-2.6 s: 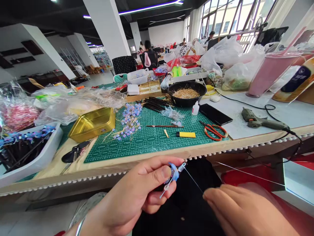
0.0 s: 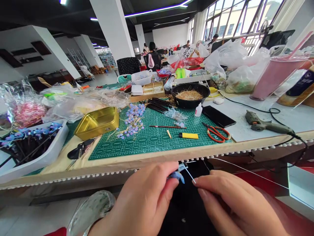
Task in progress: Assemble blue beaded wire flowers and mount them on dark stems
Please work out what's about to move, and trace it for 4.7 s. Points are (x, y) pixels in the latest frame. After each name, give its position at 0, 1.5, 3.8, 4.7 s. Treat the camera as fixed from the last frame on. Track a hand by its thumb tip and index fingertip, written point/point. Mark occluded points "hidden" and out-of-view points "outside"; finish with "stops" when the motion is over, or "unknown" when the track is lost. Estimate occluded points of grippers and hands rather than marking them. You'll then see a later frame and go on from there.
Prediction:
blue beaded flower on dark stem: (178, 176) (176, 168) (191, 201) (177, 179)
light blue wrapping thread: (190, 176) (187, 167) (195, 191) hidden
left hand: (175, 182)/(180, 169) (175, 164)/(181, 156) (190, 196)/(193, 199) (172, 175)/(181, 167)
right hand: (206, 189)/(194, 188) (195, 172)/(190, 175) (190, 175)/(185, 187) unknown

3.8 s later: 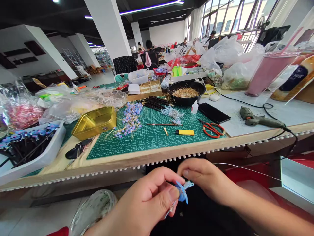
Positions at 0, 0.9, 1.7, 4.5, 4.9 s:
blue beaded flower on dark stem: (182, 191) (170, 171) (173, 181) (127, 151) (158, 156)
light blue wrapping thread: (188, 183) hidden (184, 177) (140, 152) (163, 158)
left hand: (181, 186)/(185, 190) (165, 168)/(174, 161) (172, 172)/(170, 182) (131, 148)/(126, 133) (163, 155)/(159, 137)

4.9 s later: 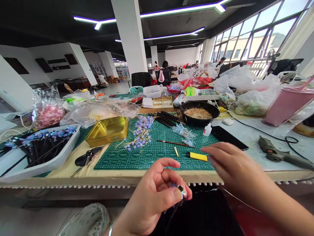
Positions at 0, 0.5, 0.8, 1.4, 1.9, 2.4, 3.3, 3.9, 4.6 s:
blue beaded flower on dark stem: (180, 191) (193, 198) (196, 203) (190, 205) (188, 205) (178, 189) (180, 193) (178, 194) (182, 200)
light blue wrapping thread: (184, 195) (198, 195) hidden hidden hidden (188, 183) (192, 187) (191, 207) (194, 204)
left hand: (185, 192)/(179, 167) (198, 198)/(188, 173) (204, 207)/(192, 178) (192, 209)/(191, 184) (189, 209)/(190, 193) (180, 187)/(179, 181) (179, 189)/(188, 188) (179, 192)/(177, 181) (184, 203)/(182, 189)
right hand: (213, 159)/(204, 155) (200, 184)/(201, 197) (202, 196)/(204, 205) (200, 197)/(205, 204) (199, 195)/(209, 204) (193, 182)/(185, 189) (195, 187)/(189, 202) (194, 207)/(200, 219) (193, 208)/(198, 216)

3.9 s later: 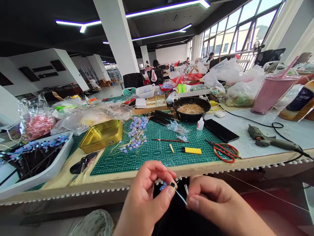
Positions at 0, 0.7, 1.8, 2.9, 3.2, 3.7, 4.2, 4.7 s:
blue beaded flower on dark stem: (168, 187) (172, 192) (172, 182) (179, 206) (180, 210) (189, 207) (190, 197) (166, 149)
light blue wrapping thread: (181, 197) (184, 195) (176, 168) (186, 209) (187, 206) (193, 199) (195, 198) (169, 146)
left hand: (170, 185)/(166, 175) (174, 195)/(171, 182) (174, 165)/(166, 162) (185, 190)/(176, 188) (186, 193)/(178, 191) (196, 234)/(197, 231) (189, 217)/(194, 233) (160, 170)/(168, 178)
right hand: (182, 197)/(190, 208) (183, 198)/(189, 206) (179, 190)/(184, 197) (206, 228)/(199, 233) (207, 234)/outside (205, 231)/outside (211, 217)/(203, 226) (212, 160)/(206, 159)

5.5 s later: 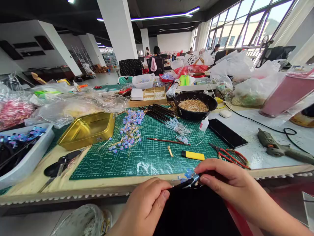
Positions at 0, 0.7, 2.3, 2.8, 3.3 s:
red-handled scissors: (230, 157) (230, 157) hidden hidden (233, 185)
light blue wrapping thread: (195, 179) (195, 186) (196, 179) (199, 183) (192, 186)
left hand: (166, 191)/(173, 191) (183, 188)/(190, 191) (182, 185)/(187, 191) (188, 190)/(192, 194) (176, 192)/(184, 199)
right hand: (199, 176)/(193, 174) (208, 176)/(201, 171) unknown

